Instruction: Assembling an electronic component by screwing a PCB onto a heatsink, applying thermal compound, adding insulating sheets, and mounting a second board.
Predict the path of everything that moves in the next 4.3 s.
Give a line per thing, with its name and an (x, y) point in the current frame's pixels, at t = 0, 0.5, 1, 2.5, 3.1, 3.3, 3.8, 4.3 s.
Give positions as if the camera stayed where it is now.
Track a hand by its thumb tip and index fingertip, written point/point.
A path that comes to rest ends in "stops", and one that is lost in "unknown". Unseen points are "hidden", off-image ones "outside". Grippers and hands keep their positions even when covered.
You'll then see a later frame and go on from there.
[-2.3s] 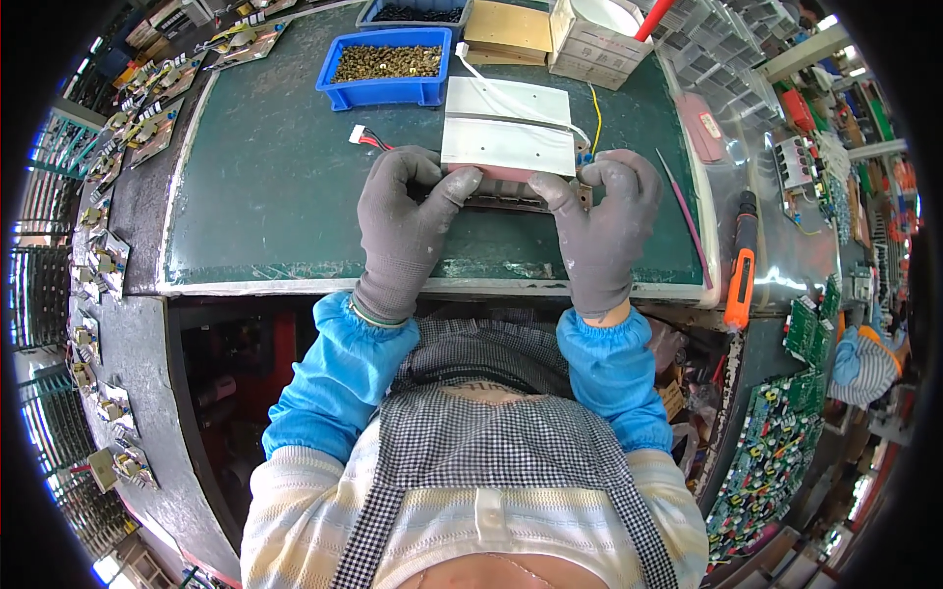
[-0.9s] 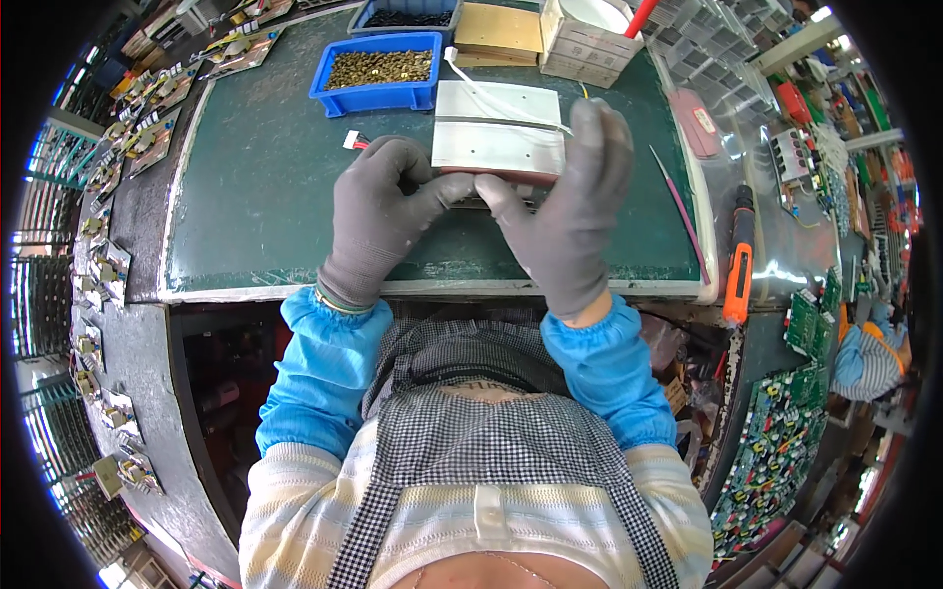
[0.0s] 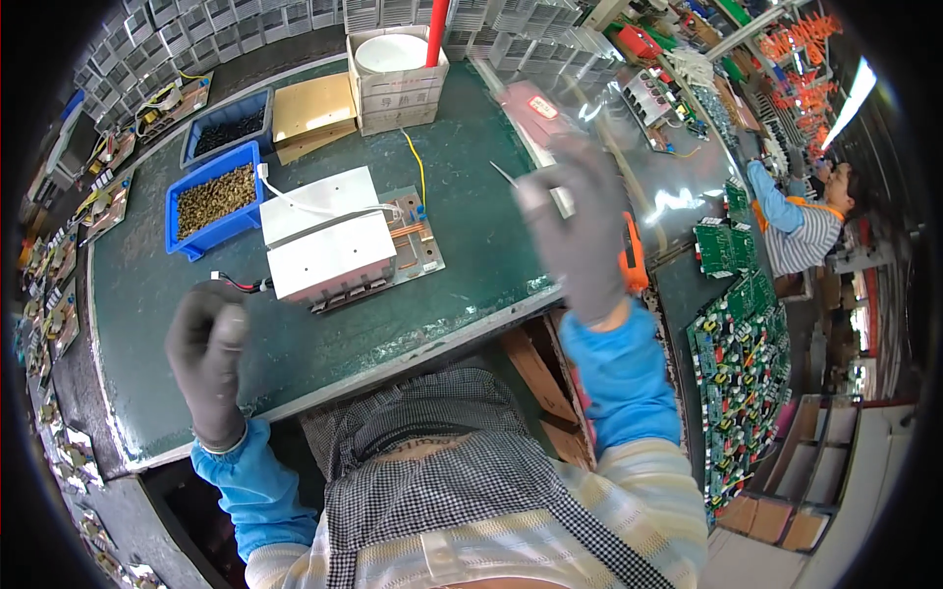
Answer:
pink insulating strip: hidden hidden (538, 114) (346, 236) (317, 140) (316, 128) (264, 110) (251, 118)
white cable with connector: (321, 211) (321, 211) (321, 211) (321, 211) (321, 211) (321, 211) (304, 204) (347, 139)
left hand: (241, 305)/(232, 318) (204, 284)/(207, 299) (211, 282)/(212, 297) (336, 257)/(339, 245) (281, 155)/(289, 143) (280, 134)/(289, 124) (237, 137)/(249, 137) (224, 147)/(235, 144)
right hand: (517, 193)/(536, 158) (575, 141)/(560, 121) (571, 138)/(559, 128) (387, 236)/(370, 227) (352, 138)/(341, 136) (340, 127)/(333, 128) (370, 214)/(364, 183) (414, 191)/(401, 157)

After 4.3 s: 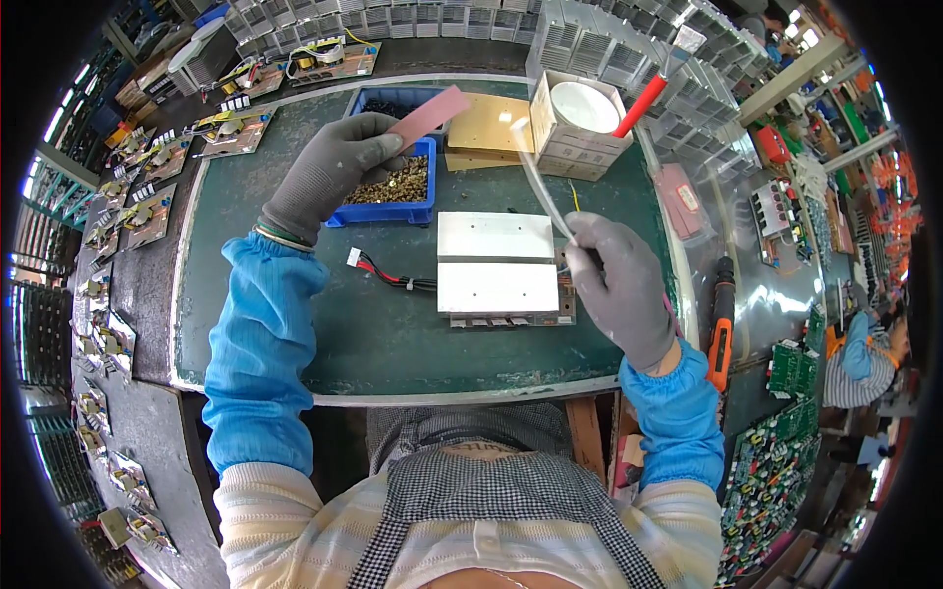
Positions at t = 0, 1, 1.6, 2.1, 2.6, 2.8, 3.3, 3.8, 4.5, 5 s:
pink insulating strip: (429, 116) (495, 171) (494, 201) (491, 215) hidden hidden hidden hidden hidden hidden
white cable with connector: (542, 191) (581, 242) stops
left hand: (396, 136)/(402, 134) (471, 168)/(470, 167) (456, 201)/(470, 194) (452, 211)/(469, 210) (434, 202)/(455, 180) (466, 232)/(461, 186) (472, 239)/(466, 210) (484, 248)/(478, 205) (464, 172)/(474, 86) (458, 150)/(473, 72)
right hand: (574, 253)/(574, 220) (537, 199)/(525, 183) (538, 203)/(525, 194) (542, 217)/(527, 215) (570, 206)/(551, 168) (541, 250)/(532, 171) (536, 256)/(533, 170) (511, 259)/(509, 169) (543, 248)/(568, 161) (548, 234)/(564, 164)

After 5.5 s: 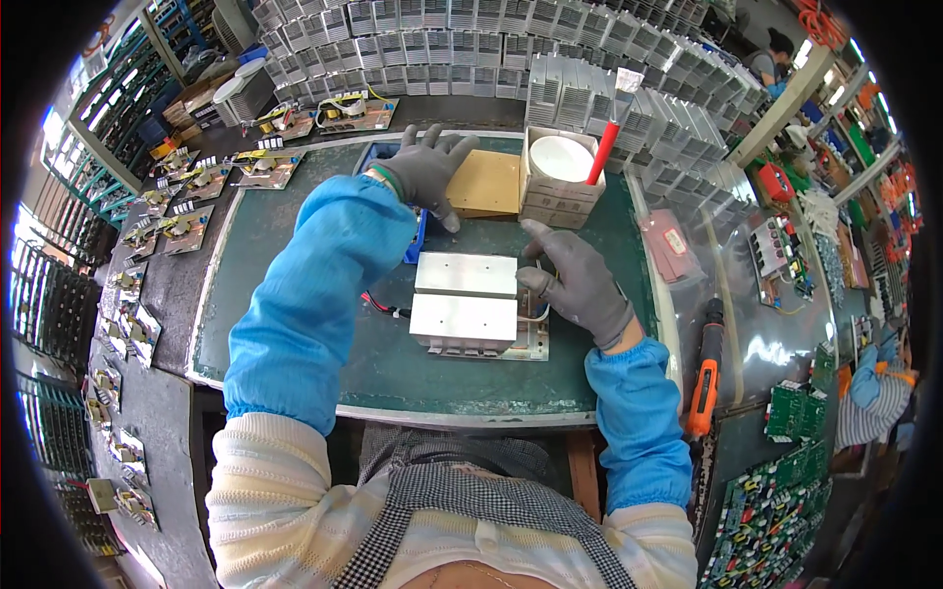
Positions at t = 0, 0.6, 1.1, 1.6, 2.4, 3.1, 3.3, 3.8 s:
yellow insulating sheet: (485, 181) (485, 181) (485, 181) (485, 181) (485, 182) (437, 199) (445, 199) (461, 245)
left hand: (449, 230)/(471, 135) (382, 186)/(389, 168) (328, 184)/(336, 171) (407, 193)/(416, 140) (456, 179)/(457, 152) (410, 206)/(399, 196) (416, 212)/(405, 199) (427, 215)/(427, 203)
right hand: (521, 276)/(529, 222) (523, 274)/(526, 229) (499, 273)/(514, 237) (530, 273)/(531, 233) (525, 277)/(526, 238) (525, 270)/(526, 235) (527, 270)/(525, 234) (538, 261)/(528, 228)

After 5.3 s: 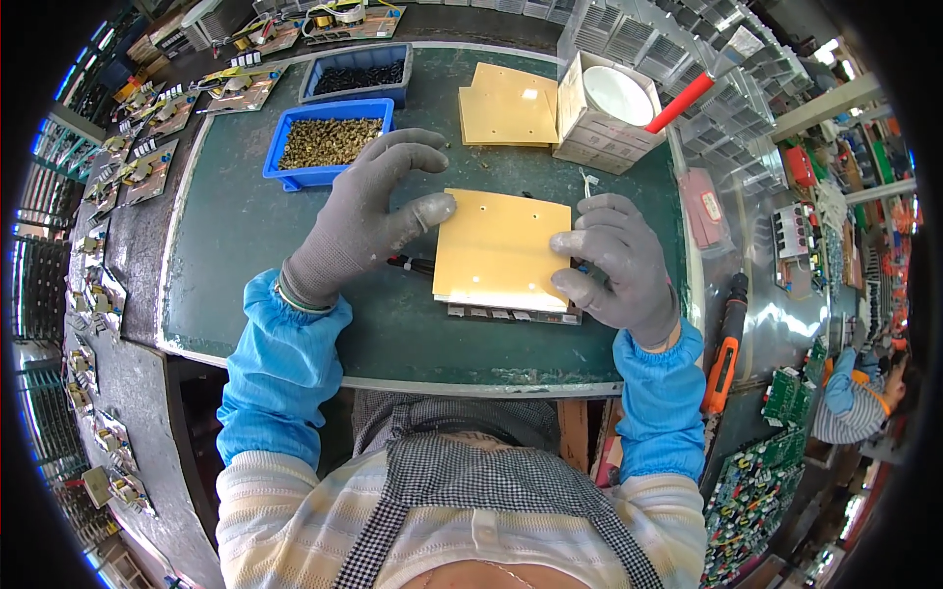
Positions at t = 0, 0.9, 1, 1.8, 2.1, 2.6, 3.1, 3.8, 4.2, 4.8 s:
white cable with connector: (588, 194) (593, 194) (592, 195) (598, 198) (598, 230) hidden hidden hidden hidden hidden
small black screw: hidden hidden hidden hidden (381, 93) (423, 158) (481, 166) (486, 192) (487, 203) (487, 203)
small black screw: hidden hidden hidden hidden hidden hidden hidden hidden (439, 155) (540, 177)
left hand: (454, 211)/(438, 166) (379, 64)/(365, 49) (383, 73)/(365, 54) (369, 46)/(371, 47) (367, 90)/(387, 90) (403, 147)/(420, 160) (399, 137)/(424, 143) (415, 155)/(437, 145) (413, 160)/(438, 151) (406, 183)/(425, 158)
right hand: (551, 284)/(565, 247) (579, 261)/(589, 220) (580, 255)/(589, 217) (590, 245)/(597, 219) (617, 206)/(623, 180) (428, 166)/(366, 103) (503, 171)/(473, 126) (501, 192)/(473, 163) (493, 189)/(455, 140) (554, 182)/(535, 139)

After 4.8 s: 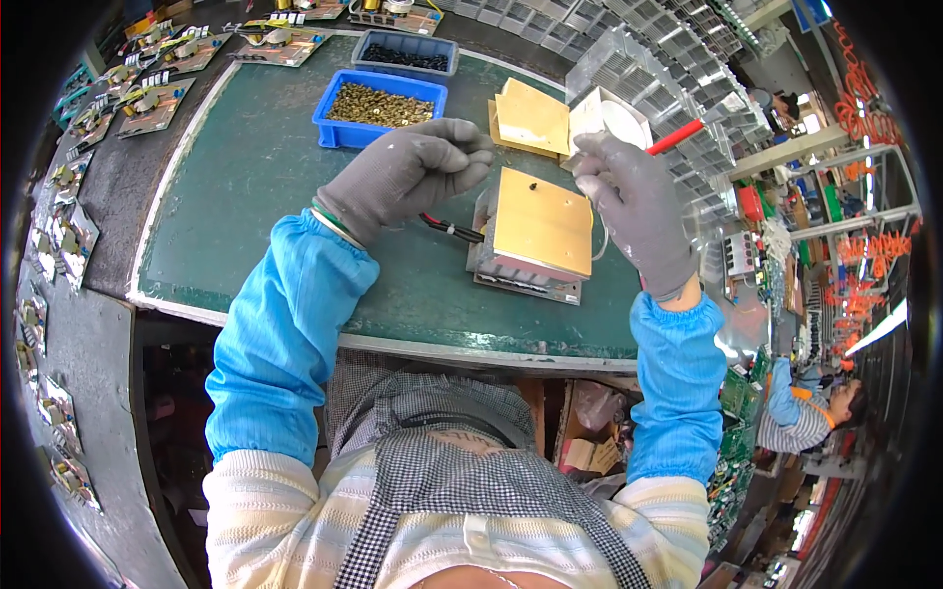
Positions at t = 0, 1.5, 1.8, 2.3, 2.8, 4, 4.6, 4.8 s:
small black screw: hidden (504, 146) (495, 138) (507, 158) (506, 146) hidden hidden (559, 206)
left hand: (461, 158)/(479, 141) (482, 138)/(514, 135) (483, 134)/(508, 130) (498, 155)/(514, 152) (494, 148)/(511, 148) (467, 107)/(497, 131) (497, 163)/(494, 138) (488, 278)/(490, 138)
right hand: (583, 180)/(579, 144) (520, 155)/(519, 107) (507, 163)/(511, 107) (513, 168)/(509, 124) (525, 153)/(518, 113) (518, 150)/(514, 103) (530, 161)/(519, 122) (575, 203)/(564, 163)

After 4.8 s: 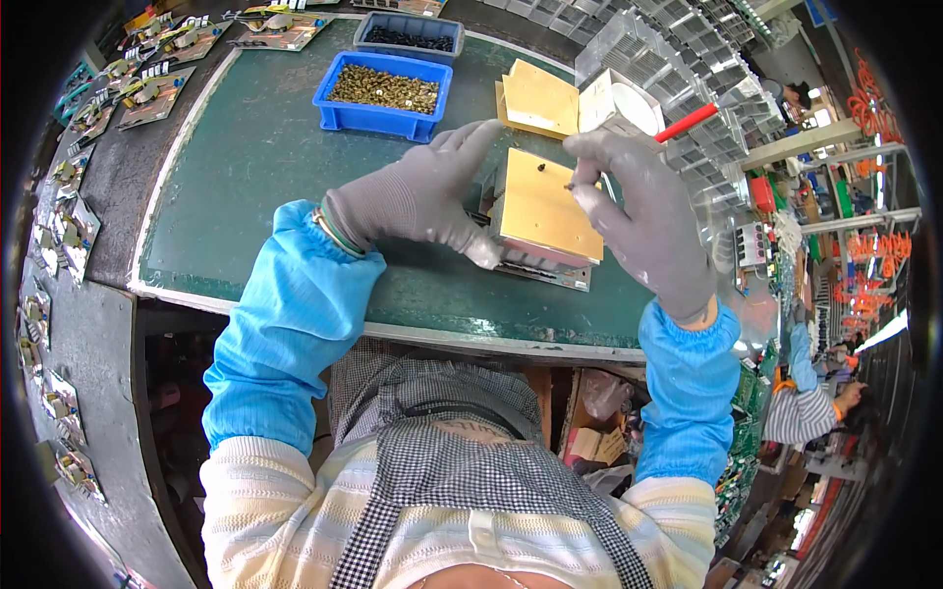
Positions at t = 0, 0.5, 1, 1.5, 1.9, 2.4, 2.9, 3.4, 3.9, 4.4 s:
small black screw: (569, 187) (542, 227) stops
small black screw: hidden hidden hidden (605, 239) (574, 239) (572, 243) (569, 234) stops
left hand: (494, 263)/(496, 118) (489, 272)/(504, 151) (490, 270)/(502, 151) (494, 272)/(503, 151) (490, 270)/(497, 149) (489, 272)/(500, 151) (507, 284)/(527, 182) (426, 121)/(431, 58) (464, 196)/(457, 81) (641, 320)/(629, 199)
right hand: (585, 185)/(574, 143) (556, 224)/(540, 199) (539, 231)/(527, 206) (609, 225)/(613, 186) (585, 236)/(596, 220) (575, 242)/(577, 232) (660, 276)/(690, 254) (710, 434)/(703, 406) (727, 366)/(725, 356) (760, 409)/(760, 388)

